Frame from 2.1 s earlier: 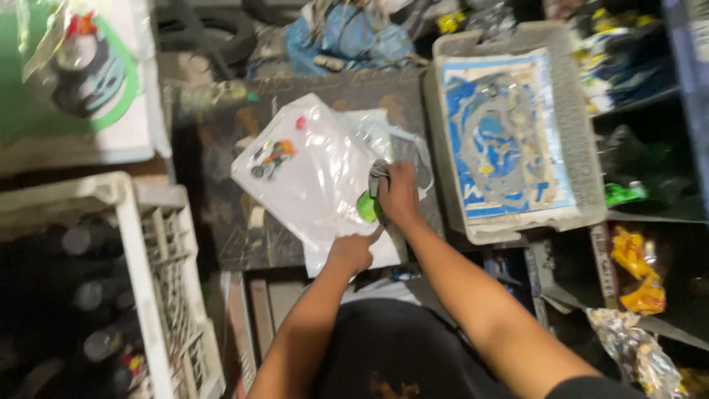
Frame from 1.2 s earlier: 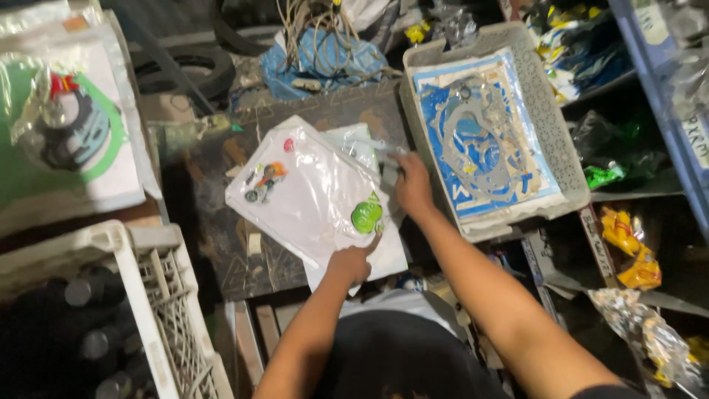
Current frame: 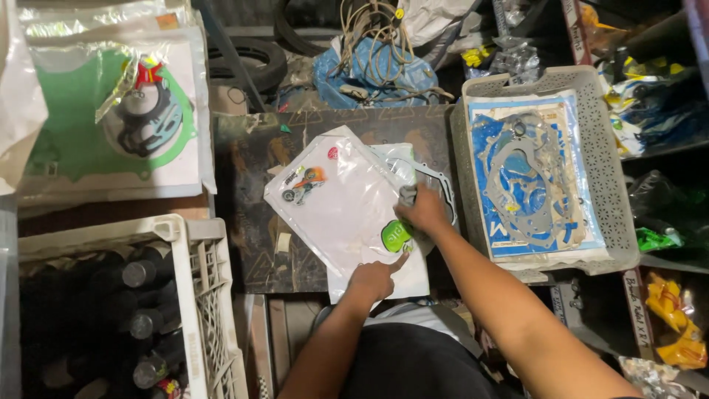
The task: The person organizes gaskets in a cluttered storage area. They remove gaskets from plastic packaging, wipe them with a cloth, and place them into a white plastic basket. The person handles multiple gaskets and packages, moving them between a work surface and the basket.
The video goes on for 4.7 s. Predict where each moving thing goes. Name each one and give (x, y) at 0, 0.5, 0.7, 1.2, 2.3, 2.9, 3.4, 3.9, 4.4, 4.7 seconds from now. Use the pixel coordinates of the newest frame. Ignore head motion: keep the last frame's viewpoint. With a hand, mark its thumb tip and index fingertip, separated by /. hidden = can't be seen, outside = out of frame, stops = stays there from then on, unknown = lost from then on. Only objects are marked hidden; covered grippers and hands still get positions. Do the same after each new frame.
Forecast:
white Apple-brand gasket package: (338, 205) (340, 206) (348, 203) (406, 195) (371, 206) (369, 207) (369, 213) (376, 210) stops
grey wiping cloth: (407, 196) (413, 205) (420, 195) (376, 258) (374, 212) (388, 183) (379, 151) (350, 150) (345, 155) (346, 175)
left hand: (392, 282)/(401, 267) (383, 282)/(391, 258) (358, 245)/(356, 225) (368, 205)/(365, 207) (371, 279)/(357, 232) (364, 281)/(355, 234) (359, 255)/(355, 235) (368, 277)/(361, 230) (370, 277)/(362, 231) (373, 279)/(360, 239)
right hand: (398, 208)/(414, 192) (411, 211)/(417, 199) (414, 203)/(414, 198) (373, 276)/(374, 249) (367, 239)/(374, 213) (383, 198)/(387, 178) (379, 171)/(383, 146) (344, 163)/(349, 142) (338, 167)/(339, 155) (350, 185)/(340, 172)

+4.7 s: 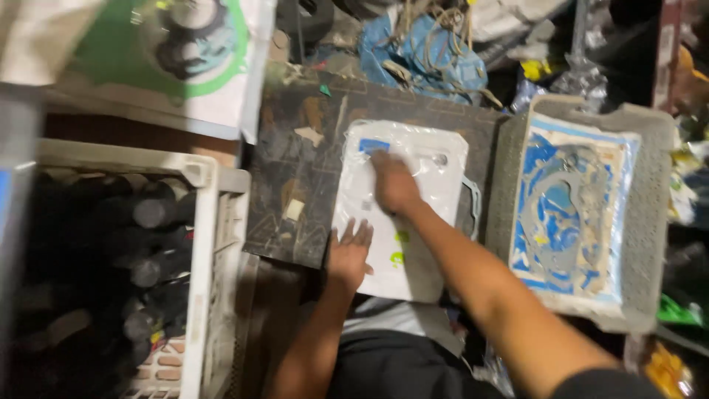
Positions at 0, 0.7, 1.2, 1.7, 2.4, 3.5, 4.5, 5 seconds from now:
white Apple-brand gasket package: (399, 208) (403, 210) (401, 209) (395, 202) (399, 197) (394, 157) (477, 249) (537, 220)
grey wiping cloth: (377, 161) (393, 174) (396, 190) (393, 274) (412, 273) (452, 256) (584, 293) (610, 296)
left hand: (374, 273)/(372, 229) (334, 270)/(335, 243) (329, 270)/(334, 243) (343, 259)/(342, 234) (366, 268)/(374, 239) (358, 202)/(361, 206) (411, 224)/(423, 205) (481, 227)/(487, 194)
right hand: (379, 172)/(371, 155) (390, 197)/(387, 170) (393, 213)/(385, 188) (399, 298)/(382, 281) (408, 295)/(404, 273) (439, 253)/(439, 249) (576, 283)/(589, 276) (609, 310)/(600, 300)

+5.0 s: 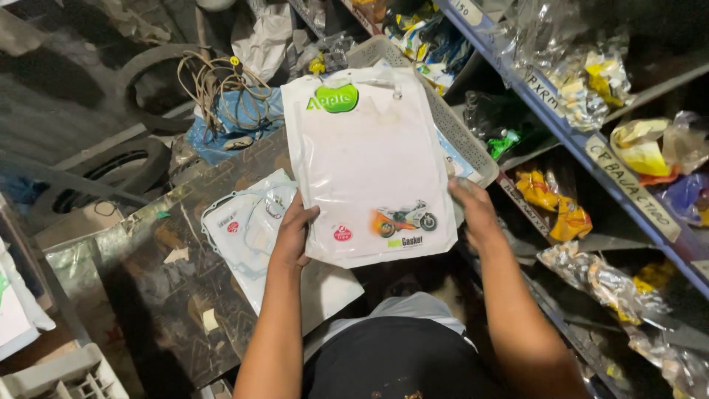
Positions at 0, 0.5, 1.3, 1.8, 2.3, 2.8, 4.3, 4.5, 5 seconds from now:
white Apple-brand gasket package: (368, 166) (388, 141) (400, 135) stops
grey wiping cloth: (452, 173) (467, 138) (361, 187) (339, 236) (346, 254) (350, 257) (309, 255) (300, 247) (294, 259)
pale blue-grey ring gasket: (277, 216) (277, 216) (299, 194) (298, 214) (301, 241) (309, 264) (264, 243) (256, 244) (253, 216)
left hand: (315, 209)/(309, 183) (363, 191)/(341, 174) (329, 221)/(331, 215) (295, 268)/(294, 257) (286, 275)/(284, 259) (267, 252)/(273, 245) (274, 260)/(279, 250) (272, 247)/(276, 235) (266, 236)/(274, 225)
right hand: (456, 185)/(455, 181) (462, 152)/(460, 128) (362, 176)/(364, 156) (331, 252)/(336, 232) (338, 268)/(350, 258) (341, 273)/(353, 261) (299, 249)/(311, 222) (295, 265)/(309, 232) (290, 268)/(286, 263)

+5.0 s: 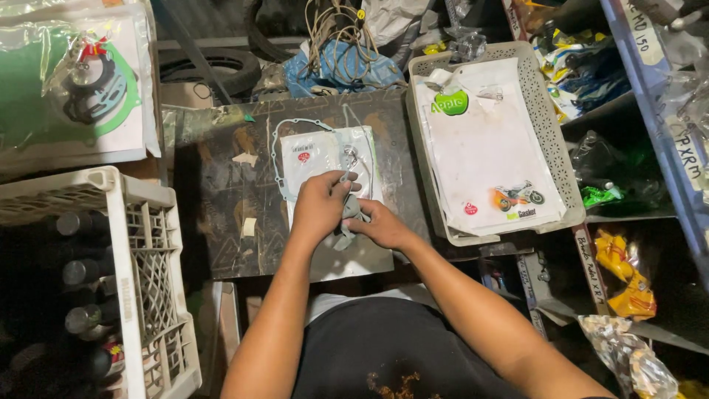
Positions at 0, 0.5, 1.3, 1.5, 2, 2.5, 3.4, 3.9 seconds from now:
grey wiping cloth: (351, 218) (352, 211) (359, 239) (375, 227) (395, 246) (394, 238) (404, 189) (401, 194)
pale blue-grey ring gasket: (352, 161) (373, 145) (350, 192) (348, 183) (379, 212) (378, 208) (353, 204) (336, 206)
left hand: (347, 185)/(357, 178) (343, 161)/(357, 152) (333, 162)/(330, 149) (340, 155)/(344, 156) (397, 191)/(384, 201) (377, 147)/(380, 187) (376, 150)/(347, 183) (360, 141)/(350, 184)
right hand: (345, 225)/(341, 219) (347, 222)/(346, 214) (350, 234)/(347, 235) (372, 220)/(364, 224) (397, 238)/(389, 246) (405, 229)/(375, 232) (397, 199)/(400, 175) (390, 203)/(395, 195)

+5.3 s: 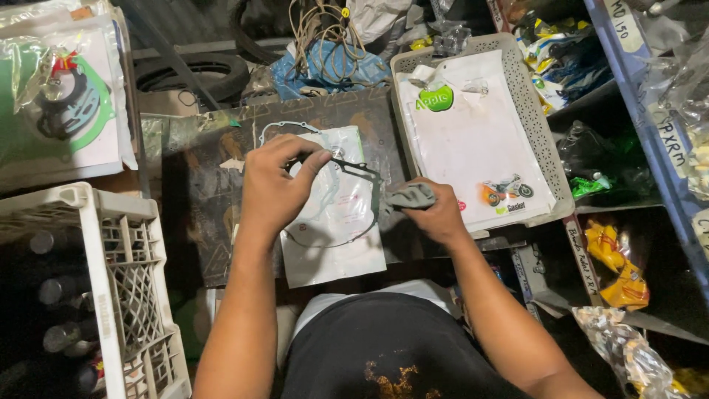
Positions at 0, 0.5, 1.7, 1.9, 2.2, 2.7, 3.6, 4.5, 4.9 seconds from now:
grey wiping cloth: (405, 199) (363, 174) (519, 197) (523, 193) (541, 191) (536, 190) (333, 208) (343, 211) (349, 239)
pale blue-grey ring gasket: (330, 202) (321, 195) (444, 167) (438, 160) (441, 157) (472, 152) (488, 151) stops
pale blue-grey ring gasket: (297, 166) (297, 166) (297, 166) (297, 166) (297, 166) (297, 166) (297, 166) (300, 178) (308, 180)
left hand: (328, 152)/(324, 160) (324, 150)/(321, 159) (498, 204)/(506, 201) (499, 203)/(508, 199) (514, 197)/(518, 193) (502, 208)/(513, 203) (326, 237)/(317, 209) (318, 250)/(323, 231) (314, 243)/(316, 235)
right hand: (399, 211)/(401, 196) (356, 179)/(360, 159) (521, 187)/(520, 183) (521, 190)/(521, 189) (541, 180)/(547, 178) (526, 192)/(528, 187) (344, 216)/(329, 195) (356, 228)/(333, 207) (360, 249)/(342, 235)

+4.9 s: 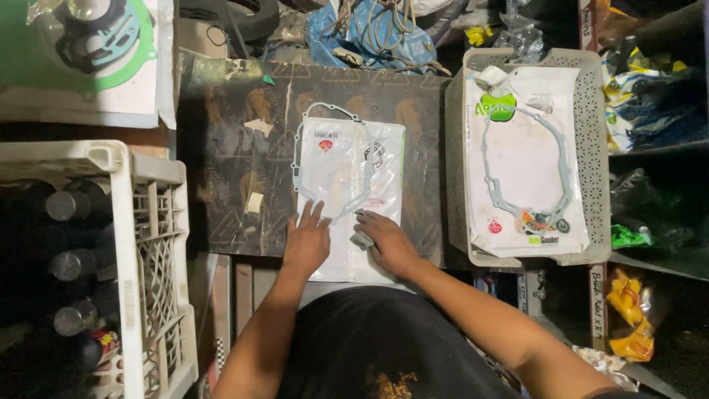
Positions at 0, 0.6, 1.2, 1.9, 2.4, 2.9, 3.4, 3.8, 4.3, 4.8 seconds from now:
grey wiping cloth: (363, 233) (386, 236) (382, 244) (376, 235) (383, 233) (383, 240) (388, 237) (390, 236) (392, 217) (396, 225)
pale blue-grey ring gasket: (332, 162) (334, 164) (338, 137) (320, 167) (333, 180) (319, 149) (330, 174) (320, 139) (360, 217) (362, 218)
left hand: (325, 229)/(328, 220) (360, 208)/(358, 199) (360, 181)/(357, 174) (331, 211)/(334, 203) (347, 229)/(354, 222) (333, 196)/(338, 186) (332, 227)/(342, 216) (323, 197)/(331, 179) (347, 254)/(348, 247) (350, 261)/(339, 238)
right hand: (373, 245)/(357, 227) (394, 246)/(380, 226) (391, 251)/(375, 235) (384, 238)/(371, 228) (390, 232)/(380, 224) (386, 240)/(377, 233) (394, 237)/(384, 228) (396, 238)/(385, 227) (396, 229)/(397, 206) (405, 235)/(393, 216)

